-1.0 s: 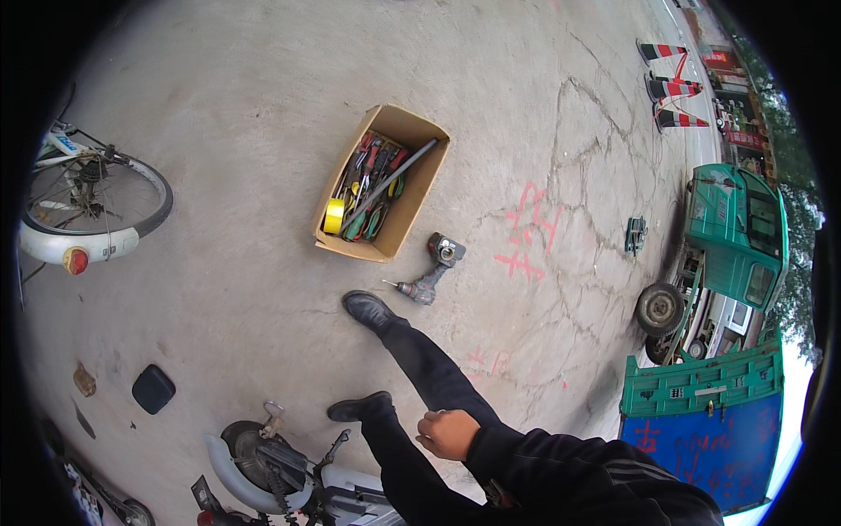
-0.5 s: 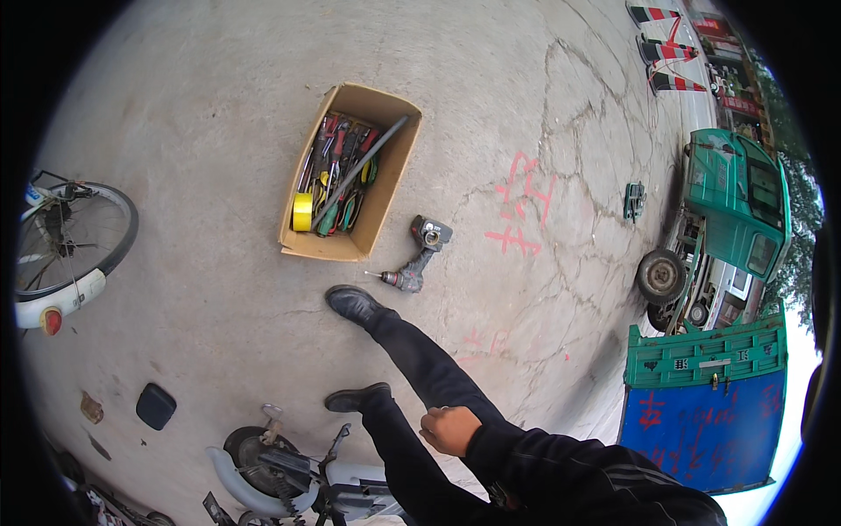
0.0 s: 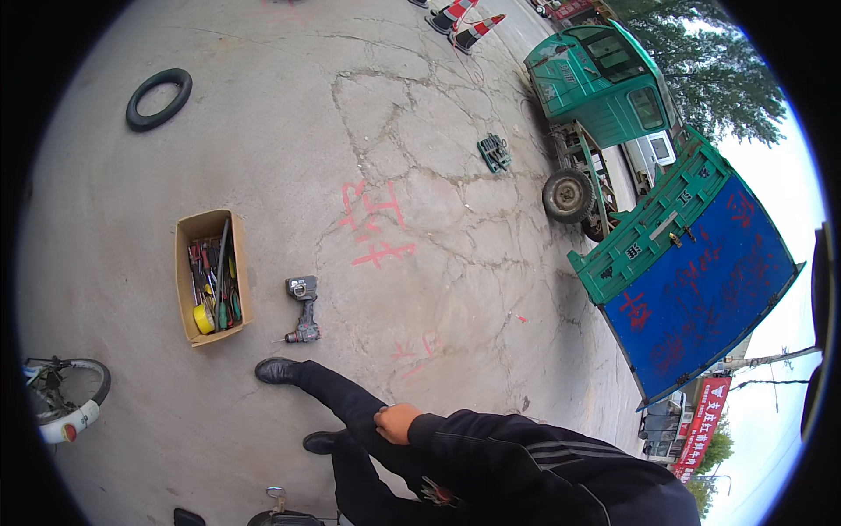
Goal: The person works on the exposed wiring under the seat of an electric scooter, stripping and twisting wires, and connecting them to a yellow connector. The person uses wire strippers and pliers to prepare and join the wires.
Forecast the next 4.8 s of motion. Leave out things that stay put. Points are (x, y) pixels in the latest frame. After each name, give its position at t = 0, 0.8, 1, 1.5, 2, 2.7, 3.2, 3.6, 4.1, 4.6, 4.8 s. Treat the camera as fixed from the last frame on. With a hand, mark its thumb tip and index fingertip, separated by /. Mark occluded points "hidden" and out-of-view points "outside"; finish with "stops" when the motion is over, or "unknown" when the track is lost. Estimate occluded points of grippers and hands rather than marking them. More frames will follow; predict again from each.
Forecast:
large metal scissors: (494, 150) (494, 150) (494, 150) (494, 150) (494, 150) (494, 150) (498, 152) (498, 123) (518, 162) (554, 257) (556, 294)
left hand: outside (332, 489)/(320, 494) (362, 424)/(340, 430) (387, 262)/(366, 269) (363, 93)/(351, 99) (492, 154)/(491, 157) (534, 176)/(538, 185) (518, 164)/(517, 167) (546, 198)/(532, 178) (562, 249)/(548, 251) (562, 275)/(543, 280)
right hand: (379, 432)/(383, 426) (438, 375)/(437, 372) (492, 307)/(491, 309) (510, 235)/(507, 240) (521, 170)/(519, 176) (495, 161)/(495, 168) (496, 157)/(493, 160) (508, 135)/(506, 139) (550, 169)/(548, 175) (581, 218)/(569, 223) (585, 274)/(570, 283)

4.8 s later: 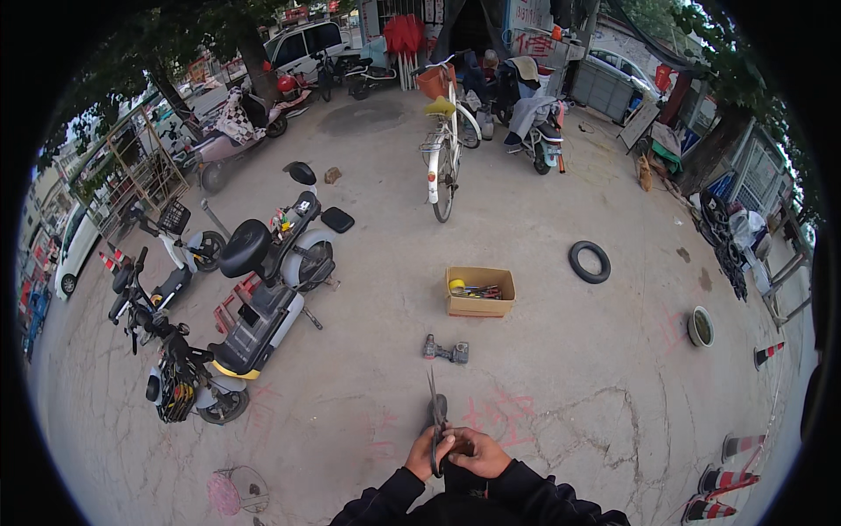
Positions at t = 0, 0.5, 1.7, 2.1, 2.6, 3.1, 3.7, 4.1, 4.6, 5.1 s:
large metal scissors: (436, 423) (370, 328) (331, 248) (325, 246) (320, 248) (319, 248) (324, 253) (350, 252) (354, 245) (325, 225)
black cable with thin colored wires: hidden hidden (294, 241) (293, 241) (291, 240) (291, 241) (291, 242) (291, 245) (290, 260) (291, 258)
left hand: (451, 439)/(449, 427) (375, 339)/(365, 329) (296, 241)/(295, 239) (295, 237)/(299, 240) (295, 236)/(299, 239) (296, 236)/(299, 240) (296, 238)/(299, 242) (295, 242)/(298, 244) (290, 263)/(288, 261) (292, 261)/(288, 256)
right hand: (449, 455)/(443, 439) (365, 357)/(361, 341) (323, 249)/(329, 237) (315, 247)/(323, 238) (308, 247)/(321, 241) (306, 246)/(320, 242) (309, 249)/(326, 247) (332, 248)/(343, 258) (334, 251)/(341, 252) (317, 230)/(316, 225)

